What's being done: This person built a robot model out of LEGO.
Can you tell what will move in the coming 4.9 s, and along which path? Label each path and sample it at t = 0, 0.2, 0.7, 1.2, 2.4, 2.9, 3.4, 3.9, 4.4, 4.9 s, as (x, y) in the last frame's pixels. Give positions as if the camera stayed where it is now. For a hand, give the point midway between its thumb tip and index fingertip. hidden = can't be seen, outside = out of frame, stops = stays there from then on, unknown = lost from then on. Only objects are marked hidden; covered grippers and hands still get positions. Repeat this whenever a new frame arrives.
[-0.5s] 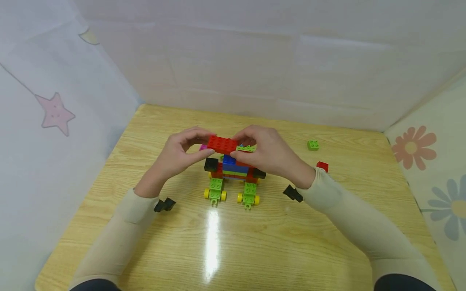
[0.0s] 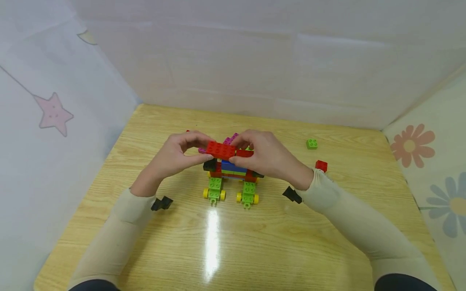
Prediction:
multicolored wheeled LEGO robot model: (233, 173) (233, 173) (233, 173) (233, 173) (240, 180) (249, 185) (255, 189) stops
red 2x4 brick: (221, 150) (221, 153) (222, 154) (222, 154) (230, 162) (241, 168) (247, 173) stops
left hand: (206, 151) (207, 154) (207, 156) (208, 157) (211, 163) (206, 155) (192, 137) (177, 135) (179, 141) unknown
right hand: (225, 156) (226, 157) (227, 158) (227, 159) (236, 166) (247, 172) (254, 177) (255, 178) (261, 177) unknown

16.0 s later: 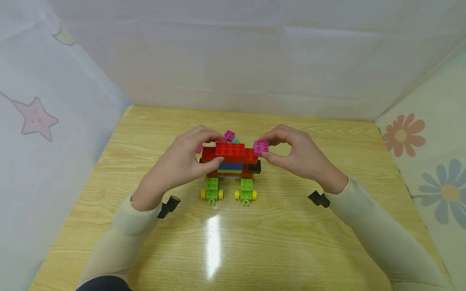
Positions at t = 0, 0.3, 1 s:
left hand: (218, 150) (227, 151) unknown

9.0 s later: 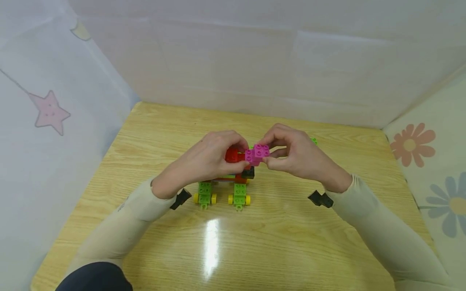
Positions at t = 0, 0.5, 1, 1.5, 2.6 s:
left hand: (240, 159) (240, 160) (240, 160) (220, 146) unknown

